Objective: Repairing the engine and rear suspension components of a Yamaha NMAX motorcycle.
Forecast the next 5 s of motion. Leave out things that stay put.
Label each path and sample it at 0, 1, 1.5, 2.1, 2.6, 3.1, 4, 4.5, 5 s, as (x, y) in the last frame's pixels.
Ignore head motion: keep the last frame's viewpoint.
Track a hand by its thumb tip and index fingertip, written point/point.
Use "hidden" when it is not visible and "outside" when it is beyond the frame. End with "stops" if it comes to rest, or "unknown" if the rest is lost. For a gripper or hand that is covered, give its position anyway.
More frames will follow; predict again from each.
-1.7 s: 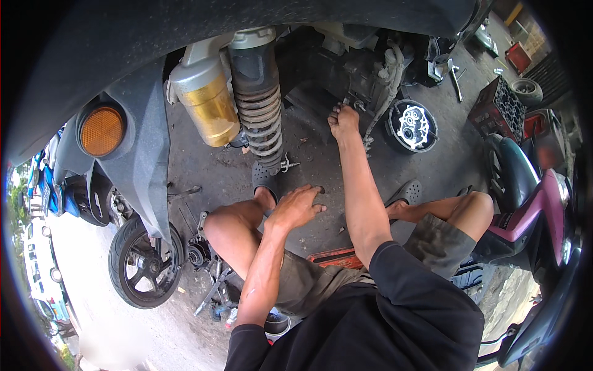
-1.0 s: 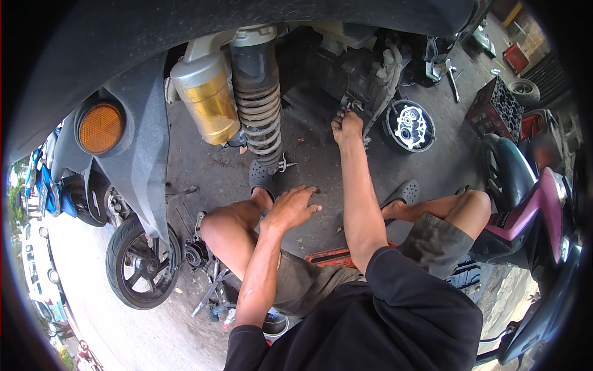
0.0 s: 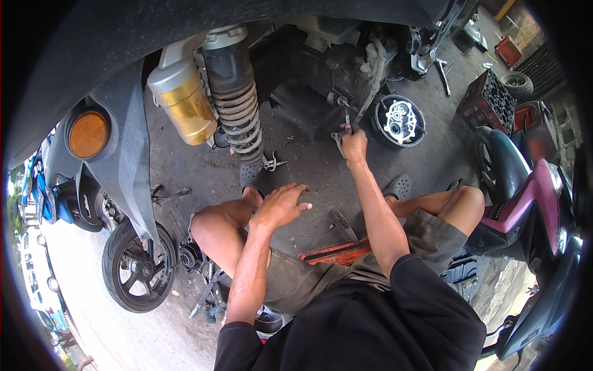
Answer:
thin metal rod tool: (347, 122) (354, 108) (351, 120) (339, 166) (335, 226) (331, 220) (355, 214) stops
left hand: (310, 206)/(308, 188) (296, 207)/(292, 197) (301, 185)/(294, 189) (330, 173)/(323, 179) (323, 230)/(312, 225) (319, 216)/(320, 220) (236, 322)/(223, 298) (256, 318)/(254, 298) (307, 303)/(319, 296)
right hand: (350, 126)/(345, 128) (357, 120)/(360, 111) (362, 114)/(364, 111) (340, 165)/(343, 160) (336, 231)/(338, 226) (338, 211)/(337, 210) (489, 214)/(465, 227) (477, 181)/(475, 177) (483, 196)/(466, 221)

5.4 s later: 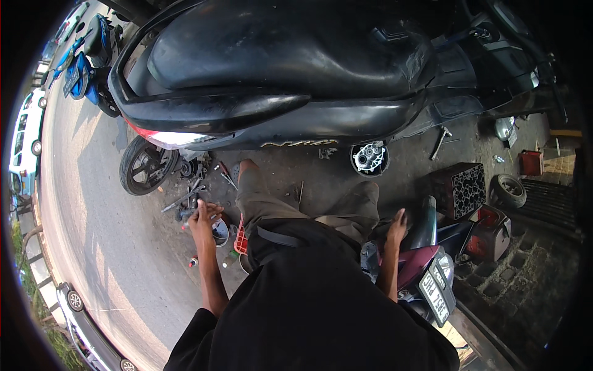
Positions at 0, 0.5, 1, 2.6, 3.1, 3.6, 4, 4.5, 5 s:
metal air blow gun with green coiled hose: (273, 142) (273, 142) (273, 142) (273, 142) (275, 138) (267, 137) (295, 168) (305, 181) (314, 176)
left hand: (205, 202)/(214, 203) (235, 200)/(217, 191) (229, 192)/(221, 184) (264, 143)/(262, 135) (269, 152)/(272, 136) (258, 148)/(263, 141) (292, 174)/(297, 170) (308, 184)/(312, 177) (271, 170)/(272, 164)
right hand: (402, 210)/(399, 210) (390, 187)/(398, 186) (420, 147)/(429, 141) (282, 179)/(284, 174) (347, 230)/(353, 227) (346, 224)/(351, 222) (323, 199)/(336, 193) (289, 167)/(311, 156) (315, 163)/(315, 162)

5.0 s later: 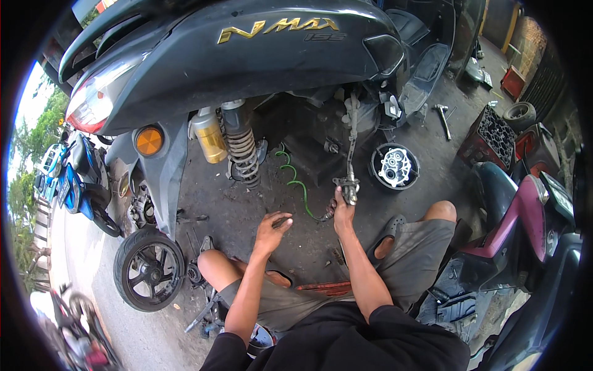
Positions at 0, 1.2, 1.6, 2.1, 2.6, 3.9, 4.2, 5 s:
metal air blow gun with green coiled hose: (347, 190) (337, 152) (320, 144) (312, 149) (324, 145) (334, 153) (330, 150) (296, 135)
left hand: (290, 222)/(289, 215) (303, 232)/(300, 228) (297, 234)/(294, 230) (300, 237)/(297, 232) (303, 241)/(302, 234) (211, 285)/(183, 282) (237, 291)/(224, 292) (304, 268)/(298, 260)
right hand: (342, 187)/(341, 188) (330, 148)/(332, 157) (314, 142)/(322, 147) (306, 152)/(312, 155) (318, 141)/(320, 149) (328, 150)/(328, 158) (323, 146)/(324, 154) (294, 136)/(297, 144)

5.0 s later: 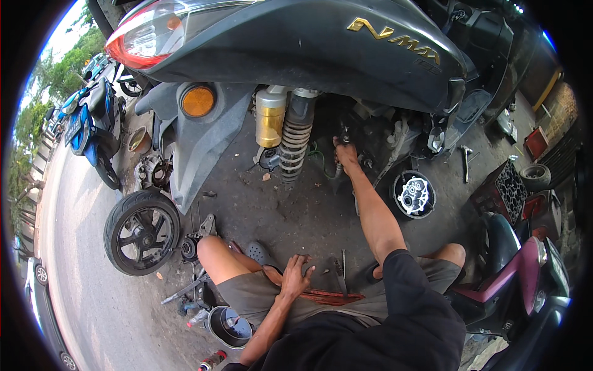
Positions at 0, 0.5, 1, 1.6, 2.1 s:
metal air blow gun with green coiled hose: (343, 137) (349, 135) (352, 149) (354, 151) (369, 171)
right hand: (336, 137)/(336, 145) (338, 131)/(339, 141) (345, 144)/(342, 153) (348, 146)/(349, 156) (363, 165)/(360, 177)

